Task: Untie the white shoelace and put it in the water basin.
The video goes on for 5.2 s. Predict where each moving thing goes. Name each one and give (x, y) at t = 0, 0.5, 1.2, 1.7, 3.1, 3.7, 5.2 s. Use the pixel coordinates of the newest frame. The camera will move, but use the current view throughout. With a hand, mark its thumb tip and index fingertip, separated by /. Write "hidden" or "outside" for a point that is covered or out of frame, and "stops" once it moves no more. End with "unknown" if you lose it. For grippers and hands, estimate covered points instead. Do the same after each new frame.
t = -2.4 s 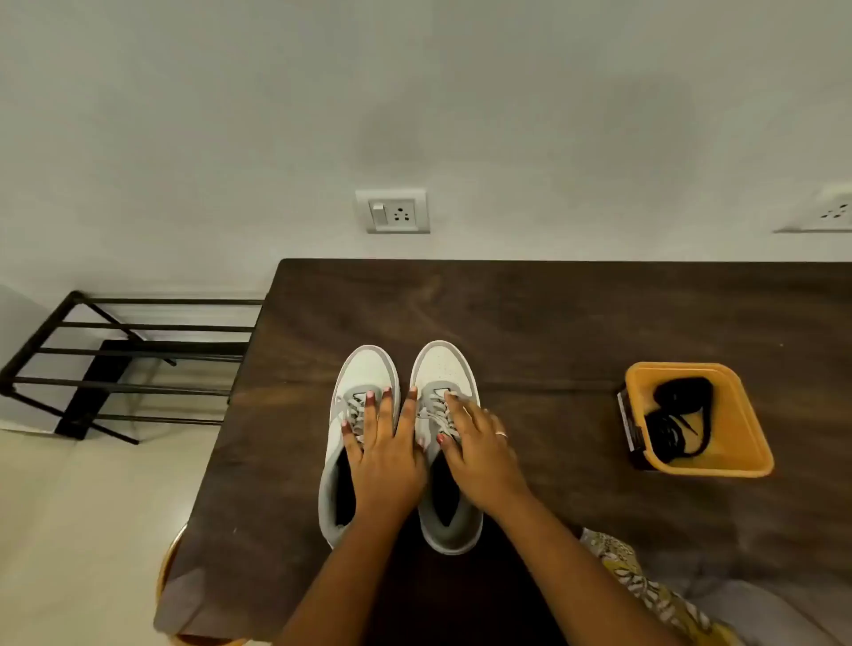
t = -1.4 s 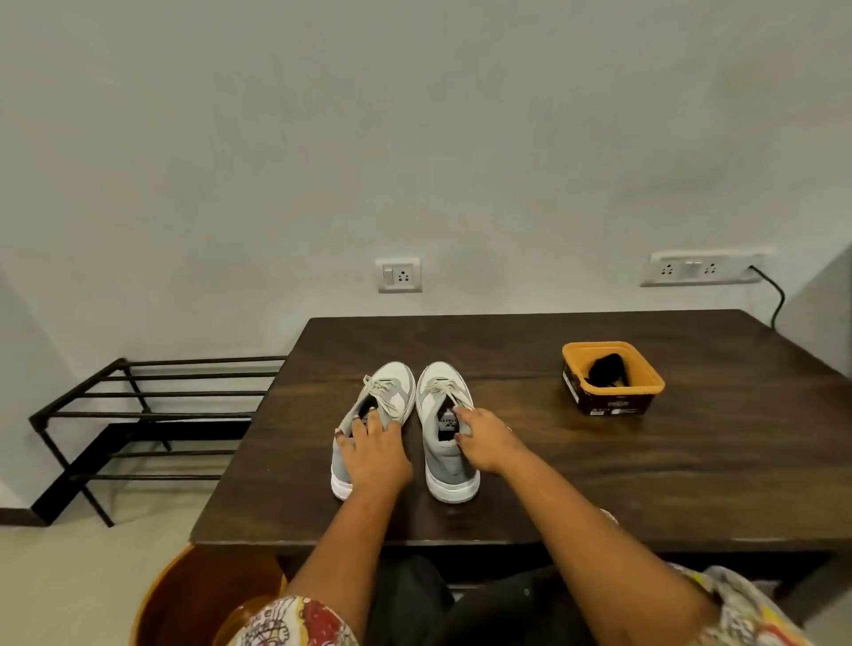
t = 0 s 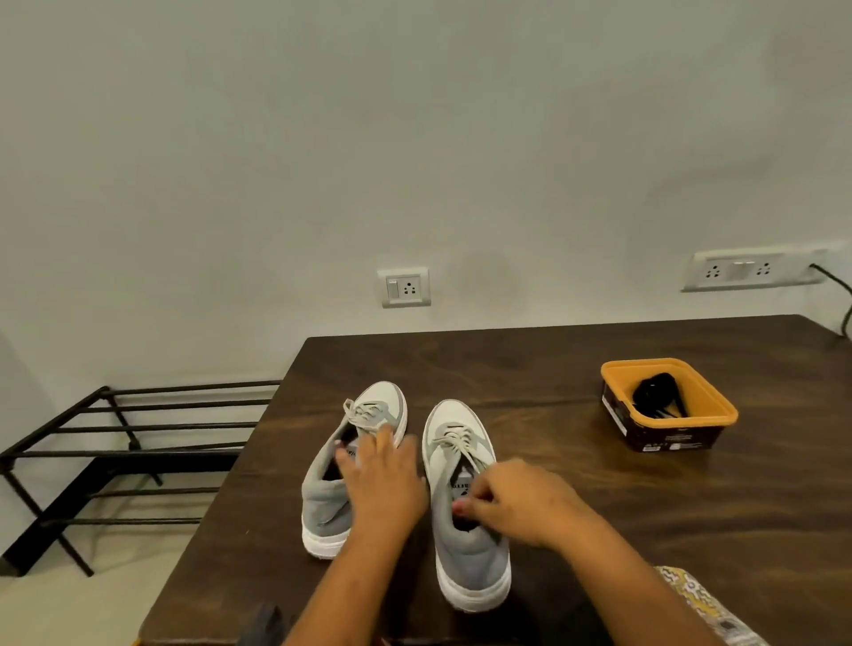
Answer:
white shoelace: (457, 444) (467, 447) (495, 438) (476, 447) (481, 451) (485, 462) (464, 448)
left hand: (413, 466)/(410, 439) (461, 454)/(461, 440) (458, 445)/(464, 439) (464, 438)/(463, 442) (444, 452)/(426, 438) (466, 444)/(469, 434) (456, 462)/(426, 441)
right hand: (450, 502)/(475, 521) (466, 460)/(476, 454) (609, 397)/(595, 394) (488, 448)/(468, 442) (542, 430)/(550, 433) (474, 485)/(480, 458) (472, 450)/(469, 450)

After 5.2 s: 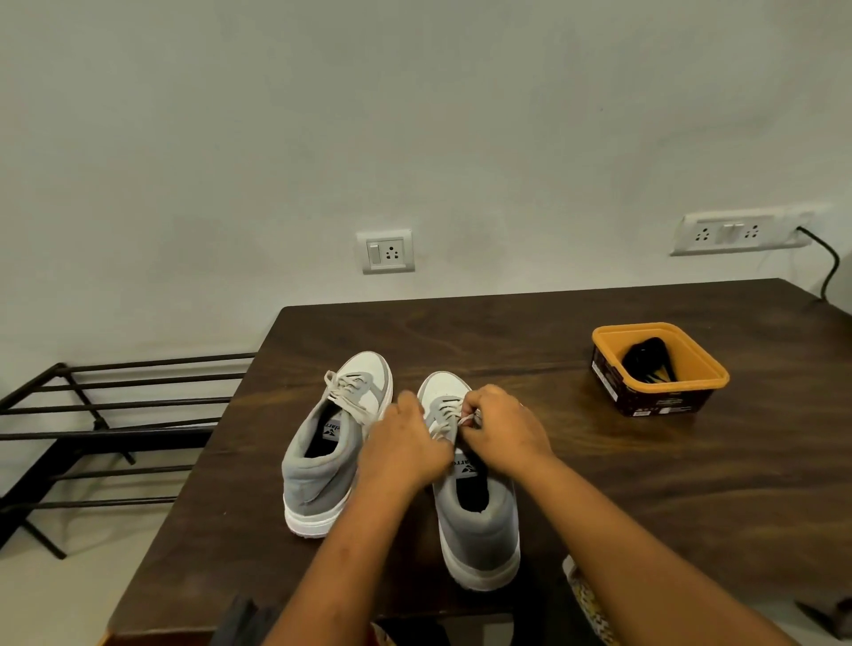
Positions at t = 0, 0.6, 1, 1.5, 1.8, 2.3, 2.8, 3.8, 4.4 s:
grey and white sneaker: (470, 482) (468, 472) (469, 475) (468, 479) (473, 477) (463, 474) (481, 462) (485, 469) (482, 473)
white shoelace: (453, 418) (489, 403) (488, 411) (473, 415) (451, 403) (440, 404) (435, 401) (505, 396) (514, 397)
left hand: (448, 434)/(415, 413) (447, 410)/(448, 405) (451, 411)/(462, 383) (467, 411)/(465, 412) (425, 389)/(440, 394) (420, 355)/(427, 338) (379, 389)/(368, 379) (462, 410)/(464, 404) (451, 406)/(450, 408)
right hand: (465, 421)/(461, 421) (566, 354)/(507, 379) (507, 390)/(511, 413) (482, 430)/(482, 420) (480, 416)/(491, 419) (480, 414)/(487, 412) (497, 400)/(508, 402) (557, 362)/(543, 370) (595, 343)/(549, 355)

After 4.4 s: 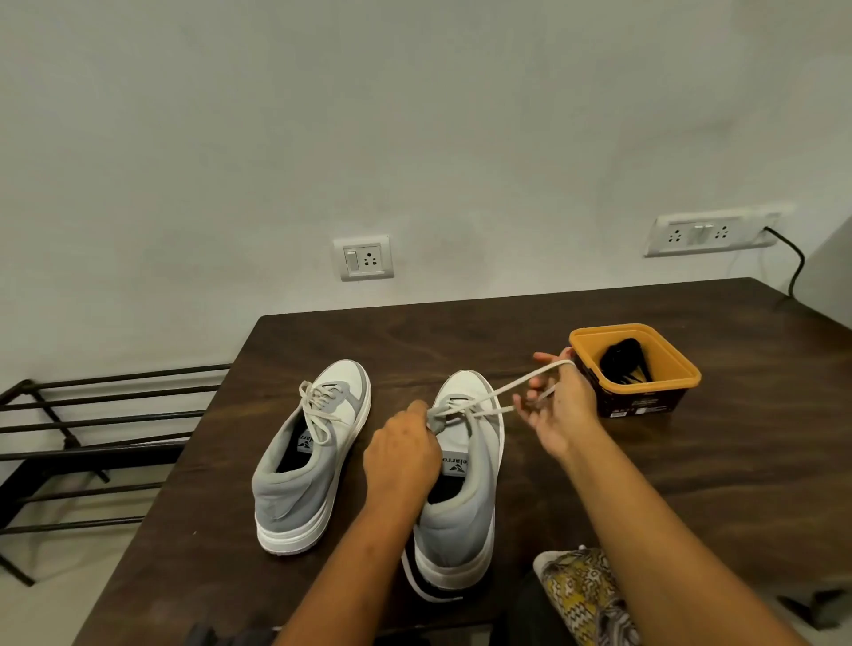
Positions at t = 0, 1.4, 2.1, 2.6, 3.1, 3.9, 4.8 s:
white shoelace: (490, 402) (464, 419) (462, 411) (439, 407) (466, 412) (431, 422) (474, 404)
left hand: (425, 414)/(425, 416) (458, 410)/(453, 402) (467, 415)/(469, 402) (416, 371)/(414, 378) (462, 408)/(463, 407) (428, 425)/(405, 438) (436, 409)/(434, 412)
right hand: (567, 346)/(524, 360) (460, 440)/(462, 435) (474, 430)/(473, 423) (479, 415)/(483, 410) (475, 417)/(478, 408) (478, 422)/(455, 401) (514, 372)/(490, 381)

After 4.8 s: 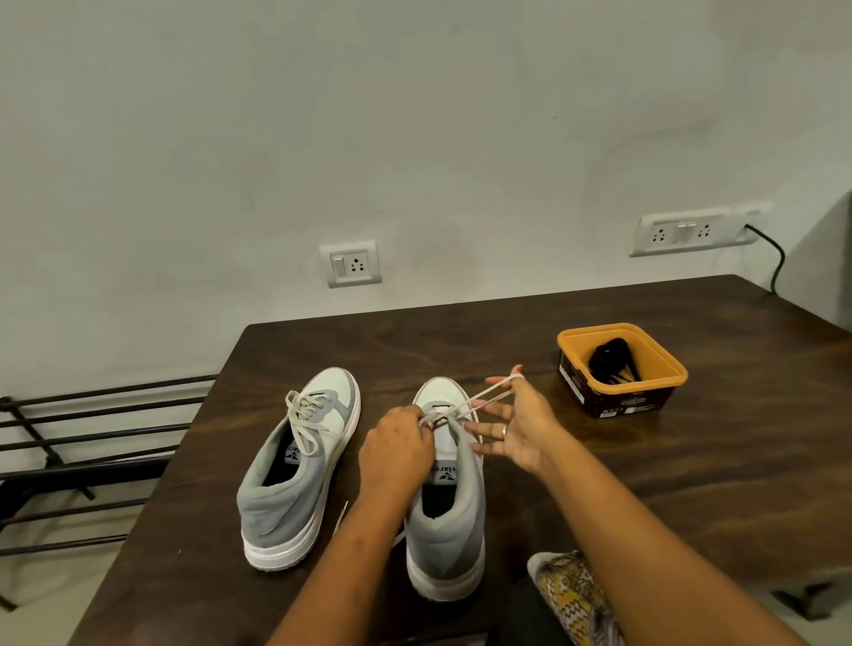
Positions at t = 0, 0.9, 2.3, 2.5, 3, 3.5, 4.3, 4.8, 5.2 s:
white shoelace: (463, 409) (453, 398) (428, 412) (443, 411) (410, 398) (380, 475) (406, 492) (479, 395) (508, 395)
left hand: (424, 416)/(423, 418) (422, 413)/(429, 422) (410, 396)/(404, 394) (440, 405)/(431, 402) (380, 358)/(378, 352) (447, 408)/(450, 413) (429, 416)/(403, 429) (424, 421)/(431, 406) (422, 420)/(426, 411)
right hand: (502, 375)/(479, 386) (480, 357)/(461, 367) (464, 409)/(470, 409) (462, 414)/(466, 410) (464, 411)/(467, 410) (464, 416)/(465, 407) (455, 418)/(440, 399) (508, 371)/(496, 390) (537, 352)/(509, 364)

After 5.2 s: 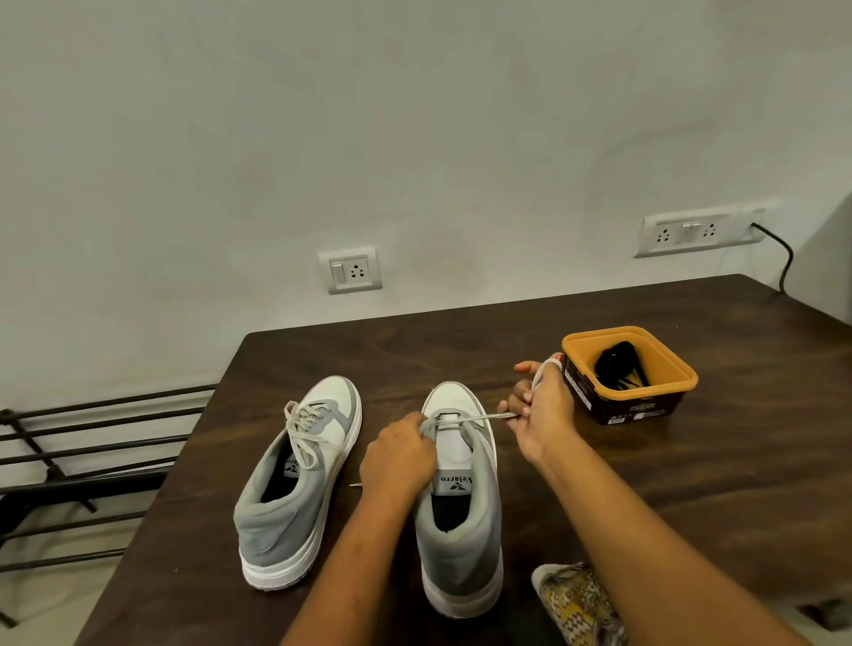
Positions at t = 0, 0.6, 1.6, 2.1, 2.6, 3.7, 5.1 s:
grey and white sneaker: (457, 498) (458, 498) (459, 496) (460, 497) (462, 498) (460, 492) (447, 473)
white shoelace: (513, 404) (448, 409) (501, 391) (475, 419) (514, 386) (473, 420) (491, 370)
left hand: (424, 431)/(429, 420) (429, 427)/(433, 421) (425, 431)/(430, 420) (426, 423)/(433, 400) (427, 425)/(426, 399) (416, 427)/(415, 398) (476, 380)/(483, 394)
right hand: (542, 358)/(514, 371) (459, 387)/(444, 393) (507, 355)/(497, 364) (488, 417)/(472, 415) (536, 362)/(525, 352) (476, 421)/(475, 417) (491, 345)/(484, 333)

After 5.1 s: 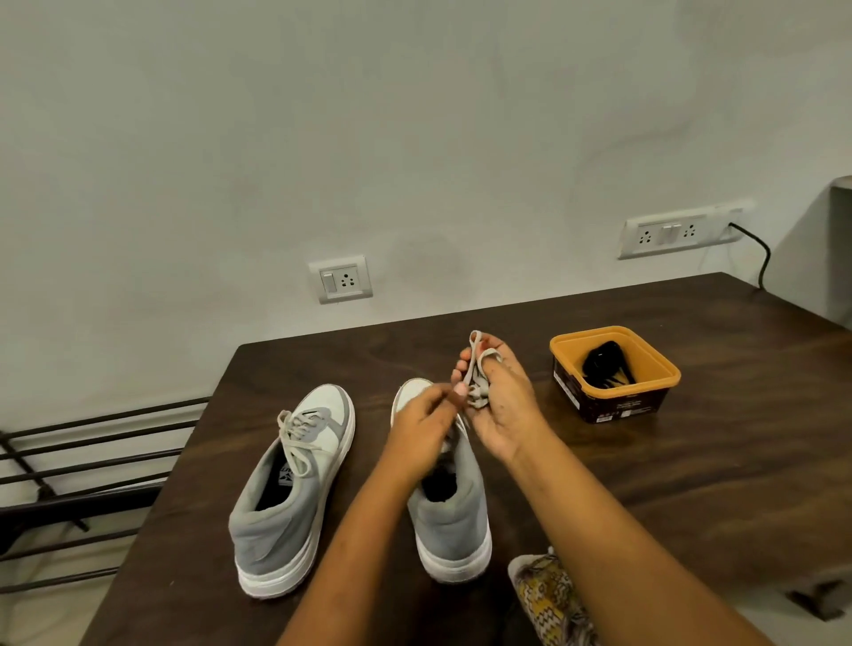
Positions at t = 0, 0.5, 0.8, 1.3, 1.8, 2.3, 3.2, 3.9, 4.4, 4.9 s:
white shoelace: (478, 373) (361, 429) (212, 502) outside outside outside hidden hidden hidden hidden
left hand: (463, 383)/(471, 397) (373, 469)/(394, 441) (202, 516)/(200, 494) outside outside outside (77, 645)/(70, 603) (400, 475)/(396, 456) (405, 447)/(415, 432) (294, 490)/(293, 471)
right hand: (477, 348)/(470, 337) (359, 427)/(336, 425) (194, 513)/(176, 492) outside outside outside outside (467, 446)/(450, 433) (443, 450)/(436, 419) (431, 517)/(407, 459)

